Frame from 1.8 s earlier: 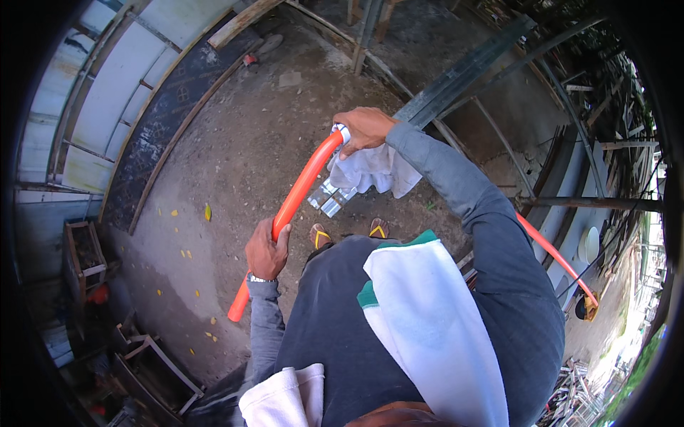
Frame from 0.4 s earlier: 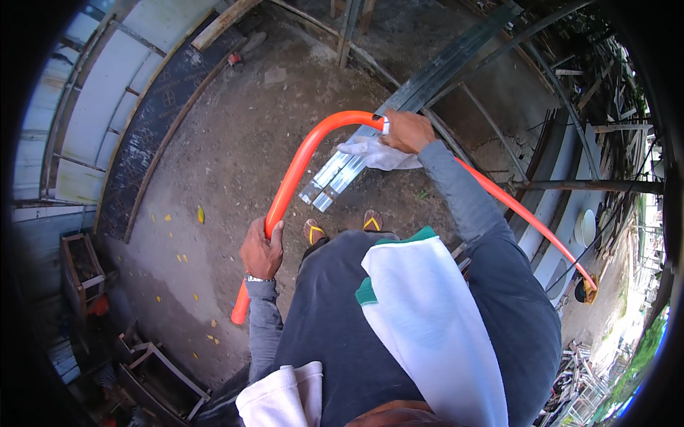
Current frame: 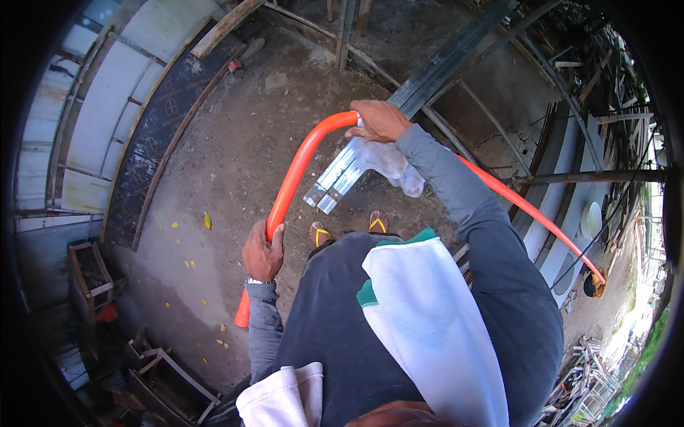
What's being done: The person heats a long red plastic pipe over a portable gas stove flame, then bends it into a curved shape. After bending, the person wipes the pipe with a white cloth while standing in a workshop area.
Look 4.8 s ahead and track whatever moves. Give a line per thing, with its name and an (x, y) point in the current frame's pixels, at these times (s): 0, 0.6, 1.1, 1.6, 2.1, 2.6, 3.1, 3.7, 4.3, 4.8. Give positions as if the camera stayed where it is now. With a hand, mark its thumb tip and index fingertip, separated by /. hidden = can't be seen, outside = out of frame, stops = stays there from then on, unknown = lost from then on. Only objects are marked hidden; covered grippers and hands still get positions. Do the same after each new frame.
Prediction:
long red plastic pipe: (340, 120) (320, 131) (309, 149) (301, 166) (300, 165) (304, 162) (310, 156) (322, 137) (327, 135) (308, 161)
white wiping cloth: (387, 162) (364, 154) (360, 151) (342, 161) (347, 152) (345, 153) (352, 149) (364, 151) (375, 149) (345, 159)
left hand: (281, 227)/(270, 225) (281, 231)/(271, 228) (281, 232)/(271, 230) (281, 233)/(270, 230) (282, 232)/(271, 230) (283, 231)/(272, 229) (285, 233)/(273, 231) (285, 235)/(273, 234) stops
right hand: (350, 136)/(356, 113) (332, 142)/(323, 118) (341, 144)/(334, 121) (324, 144)/(319, 136) (328, 144)/(318, 135) (334, 138)/(330, 127) (349, 135)/(345, 122) (369, 136)/(359, 113) (355, 131)/(350, 120) (310, 130)/(329, 134)

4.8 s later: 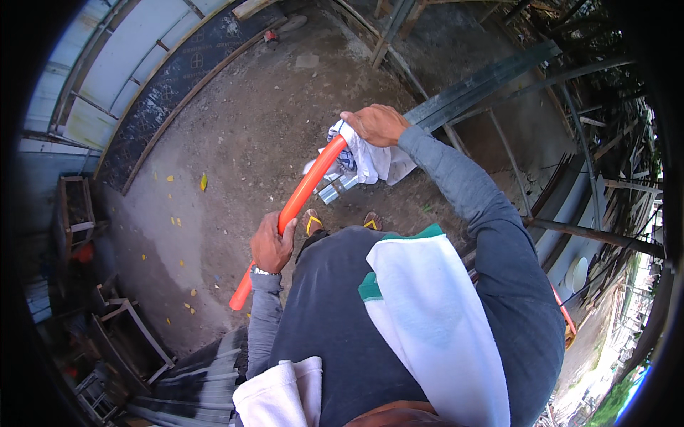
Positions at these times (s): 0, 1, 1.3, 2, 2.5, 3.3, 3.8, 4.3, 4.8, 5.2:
long red plastic pipe: (333, 148) (349, 139) (335, 138) (333, 142) (331, 150) (371, 126) (326, 147) (307, 172) (345, 132) (313, 166)
white wiping cloth: (370, 157) (379, 160) (367, 150) (367, 162) (359, 160) (432, 148) (375, 110) (336, 148) (388, 143) (336, 131)
left hand: (293, 221)/(282, 217) (290, 221)/(279, 215) (283, 221)/(273, 214) (282, 216)/(272, 212) (297, 205)/(287, 206) (298, 196)/(286, 197) stops
right hand: (344, 118)/(359, 128) (373, 120)/(378, 123) (365, 113)/(370, 130) (347, 113)/(362, 132) (338, 121)/(353, 135) (478, 110)/(463, 114) (388, 105)/(395, 87) (350, 141)/(341, 123) (391, 147)/(397, 123) (353, 139)/(345, 121)

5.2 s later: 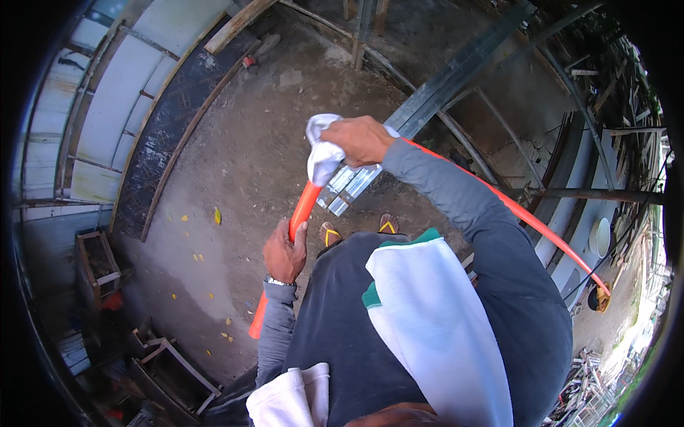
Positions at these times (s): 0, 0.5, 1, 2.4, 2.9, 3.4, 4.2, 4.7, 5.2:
long red plastic pipe: (310, 194) (395, 143) (367, 144) (387, 158) (310, 213) (350, 155) (367, 141) (379, 113) (397, 124)
white wiping cloth: (324, 155) (317, 181) (429, 179) (308, 173) (346, 188) (397, 153) (431, 196) (453, 181) (458, 185)
left hand: (303, 225)/(293, 226) (300, 226)/(289, 230) (299, 231)/(291, 232) (301, 241)/(292, 239) (305, 239)/(293, 238) (309, 232)/(298, 233) (310, 191)/(289, 183) (349, 197)/(335, 188) (295, 185)/(279, 166)
right hand: (342, 158)/(330, 143) (333, 172)/(314, 160) (418, 166)/(415, 155) (317, 194)/(304, 190) (347, 183)/(335, 164) (409, 132)/(406, 117) (454, 185)/(454, 155) (466, 173)/(454, 158) (461, 176)/(455, 161)

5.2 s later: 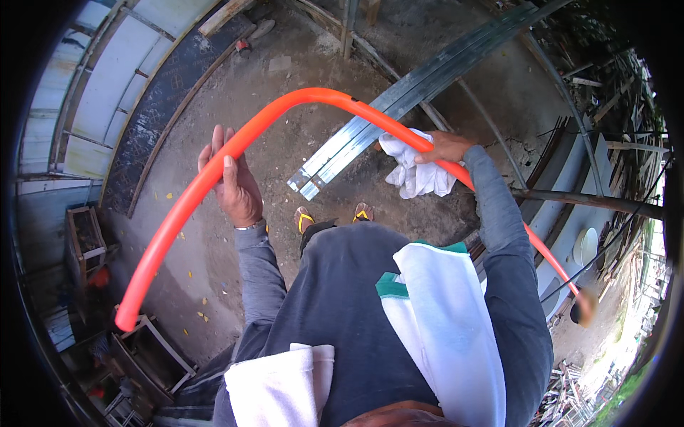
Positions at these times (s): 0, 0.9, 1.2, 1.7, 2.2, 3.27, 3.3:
long red plastic pipe: (342, 100) (348, 160) (359, 160) (313, 129) (341, 139) (363, 157) (365, 158)
white wiping cloth: (418, 171) (340, 104) (307, 130) (374, 157) (404, 172) (398, 190) (400, 190)
left hand: (228, 155)/(219, 138) (299, 4)/(288, 9) (297, 20)/(285, 22) (295, 37)/(286, 33) (314, 35)/(298, 39) (338, 132)/(330, 142) (339, 135)/(330, 146)
right hand: (419, 161)/(418, 146) (380, 80)/(367, 69) (303, 125)/(320, 105) (370, 132)/(367, 123) (396, 174)/(409, 152) (394, 187)/(397, 174) (394, 188)/(397, 174)

